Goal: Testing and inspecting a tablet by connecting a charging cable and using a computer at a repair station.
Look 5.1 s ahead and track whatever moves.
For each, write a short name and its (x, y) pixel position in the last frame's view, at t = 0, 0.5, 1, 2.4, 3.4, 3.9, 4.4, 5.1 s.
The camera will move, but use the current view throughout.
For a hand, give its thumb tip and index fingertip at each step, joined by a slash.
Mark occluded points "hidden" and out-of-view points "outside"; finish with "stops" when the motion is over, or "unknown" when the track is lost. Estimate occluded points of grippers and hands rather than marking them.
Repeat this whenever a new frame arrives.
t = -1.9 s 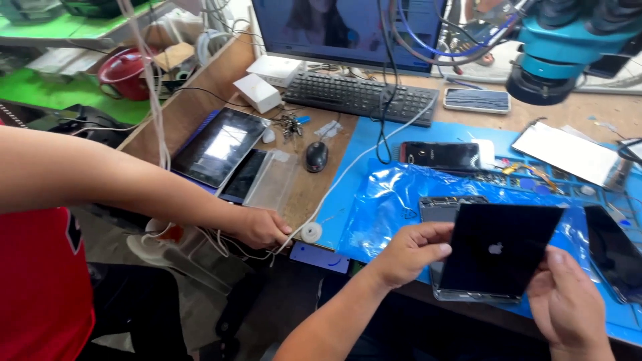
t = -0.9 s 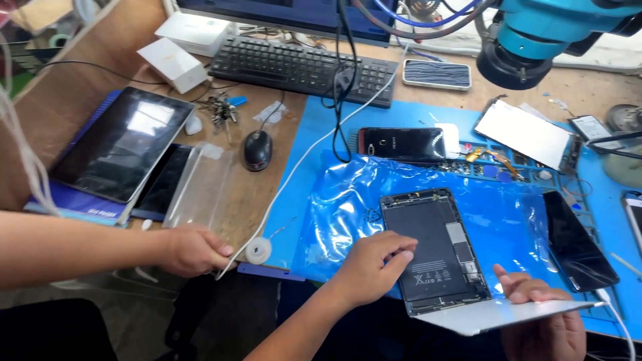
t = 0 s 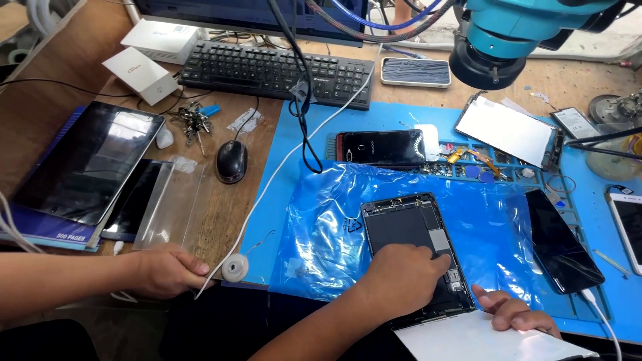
black tablet screen panel with Apple logo: (487, 342) (463, 313) (482, 321) (467, 317) (473, 307) (452, 260) (418, 245) (406, 251)
left hand: (427, 275)/(437, 268) (429, 268)/(451, 248) (425, 265)/(426, 260) (427, 263)/(433, 257) (445, 273)/(441, 261) (367, 241)/(395, 259) (367, 269)/(360, 233) (375, 271)/(360, 245)
right hand: (536, 353)/(517, 319) (540, 325)/(518, 293) (545, 326)/(513, 305) (523, 326)/(512, 305) (520, 319)/(508, 293) (507, 256)/(498, 257) (452, 234)/(450, 222) (444, 229)/(442, 227)

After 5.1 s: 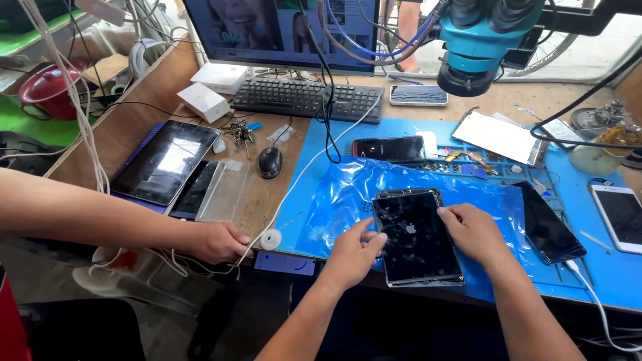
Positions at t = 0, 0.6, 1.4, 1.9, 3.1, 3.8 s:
black tablet screen panel with Apple logo: (414, 237) (418, 224) stops
left hand: (383, 233)/(372, 220) (380, 348)/outside (244, 238)/(237, 244) (248, 239)/(242, 244) (235, 225)/(230, 229) (236, 234)/(233, 240)
right hand: (443, 209)/(443, 212) (443, 208)/(441, 212) (255, 163)/(264, 150) (261, 157)/(263, 144) (261, 155)/(266, 140) (267, 157)/(270, 145)

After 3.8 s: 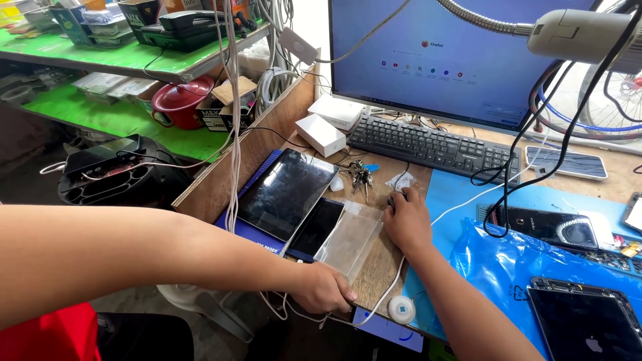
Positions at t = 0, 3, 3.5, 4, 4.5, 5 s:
black computer mouse: (396, 203) (406, 218) (397, 205) (387, 206) stops
left hand: (354, 293)/(352, 300) (347, 307)/(347, 313) (351, 296)/(341, 299) (349, 294)/(344, 296) (351, 291)/(346, 291) (346, 294)/(340, 287)
right hand: (391, 208)/(393, 194) (392, 150)/(391, 148) (384, 207)/(391, 192) (379, 208)/(383, 195) stops

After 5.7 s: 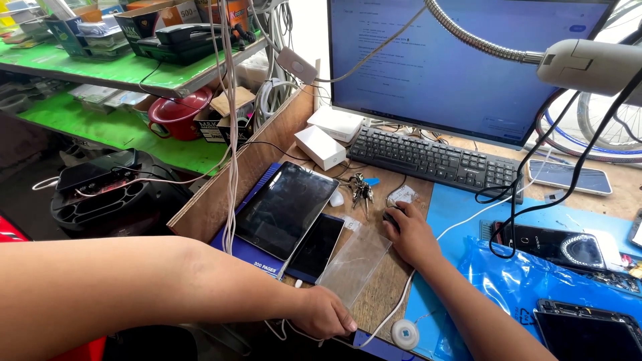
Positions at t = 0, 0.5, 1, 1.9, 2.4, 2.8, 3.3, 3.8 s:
left hand: (350, 314)/(345, 308) (348, 313)/(349, 308) (351, 313)/(349, 310) (351, 315)/(349, 310) (348, 313)/(349, 321) (370, 332)/(360, 325) (364, 323)/(367, 324) (352, 325)/(350, 321)
right hand: (385, 224)/(387, 212) (384, 223)/(387, 212) (389, 224)/(390, 210) (387, 225)/(387, 213) (383, 222)/(390, 208) (390, 225)/(397, 214) stops

